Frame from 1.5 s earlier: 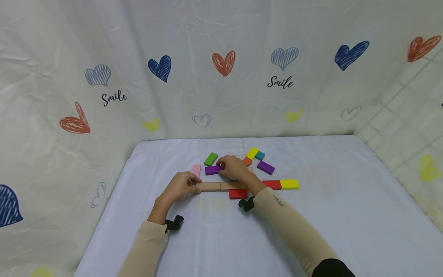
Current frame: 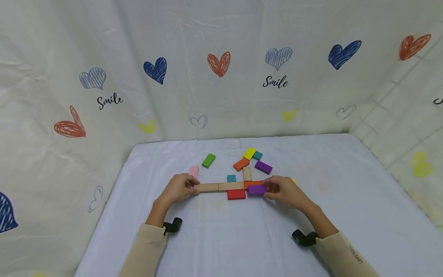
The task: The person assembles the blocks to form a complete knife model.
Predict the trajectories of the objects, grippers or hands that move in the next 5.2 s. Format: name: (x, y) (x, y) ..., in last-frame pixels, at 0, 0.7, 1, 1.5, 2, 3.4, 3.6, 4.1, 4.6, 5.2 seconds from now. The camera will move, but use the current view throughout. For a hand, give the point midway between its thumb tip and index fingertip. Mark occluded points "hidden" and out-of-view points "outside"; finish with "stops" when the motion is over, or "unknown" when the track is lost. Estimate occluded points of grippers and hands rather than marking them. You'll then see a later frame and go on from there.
right hand: (269, 191) (268, 195) (268, 195) (267, 195) (266, 195) (261, 173) (251, 164) (238, 160) (250, 162) (253, 160)

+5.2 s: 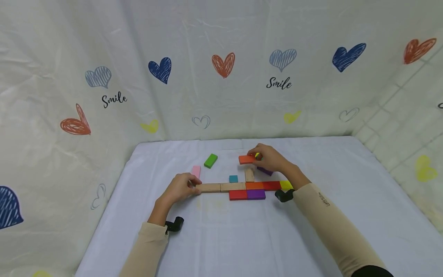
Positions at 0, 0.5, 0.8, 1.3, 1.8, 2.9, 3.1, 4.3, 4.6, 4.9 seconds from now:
orange rectangular block: (247, 159) (271, 180) (278, 190) (276, 194) stops
right hand: (256, 161) (280, 181) (287, 192) (284, 197) (287, 197) (284, 196) (282, 191) (240, 177) (239, 177) (238, 173)

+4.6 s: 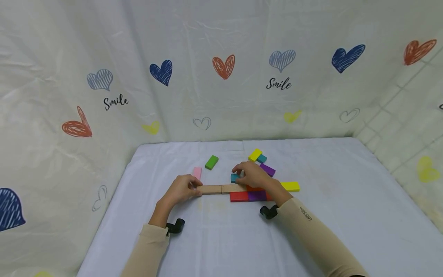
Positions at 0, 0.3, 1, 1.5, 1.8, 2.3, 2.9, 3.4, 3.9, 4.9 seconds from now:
small teal square block: (235, 178) (235, 173) (273, 180) (290, 191) stops
right hand: (239, 178) (239, 174) (278, 183) (295, 193) (295, 196) (295, 197) (296, 197) (295, 197) (294, 182) (269, 162)

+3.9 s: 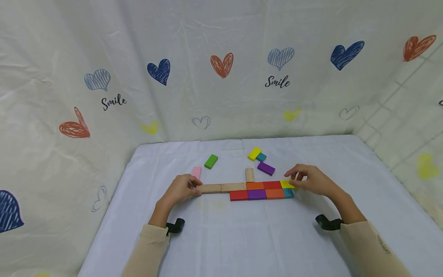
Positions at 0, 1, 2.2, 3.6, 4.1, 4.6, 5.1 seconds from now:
purple rectangular block: (267, 168) (267, 168) (267, 168) (247, 204) (248, 204) (244, 204) (240, 204)
right hand: (294, 180) (268, 160) (273, 170) (253, 206) (258, 206) (255, 206) (252, 205)

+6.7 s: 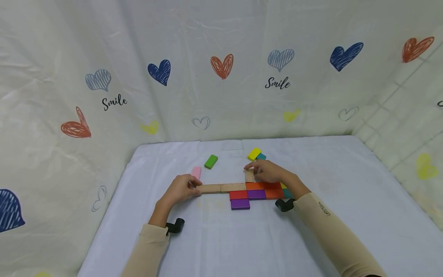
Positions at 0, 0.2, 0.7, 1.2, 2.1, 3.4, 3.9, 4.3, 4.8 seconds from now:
short plain wooden block: (250, 175) (249, 175) (250, 175) (254, 168) (266, 190) (259, 204) stops
right hand: (256, 174) (258, 174) (260, 175) (265, 171) (278, 191) (271, 206) (271, 205) (270, 205) (271, 201)

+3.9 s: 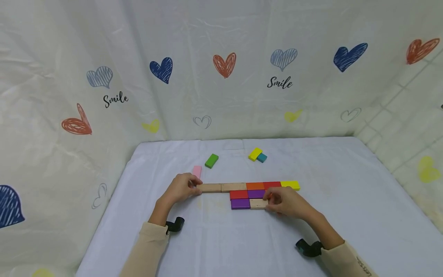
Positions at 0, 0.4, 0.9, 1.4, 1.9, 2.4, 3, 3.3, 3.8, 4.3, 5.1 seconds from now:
yellow rectangular block: (255, 154) (255, 154) (255, 154) (255, 154) (255, 154) (255, 154) (252, 157) (252, 160) (256, 156) (271, 172) (283, 196)
right hand: (271, 206) (271, 205) (272, 202) (274, 167) (271, 152) (264, 154) (260, 158) (262, 159) (266, 158) (282, 174) (294, 198)

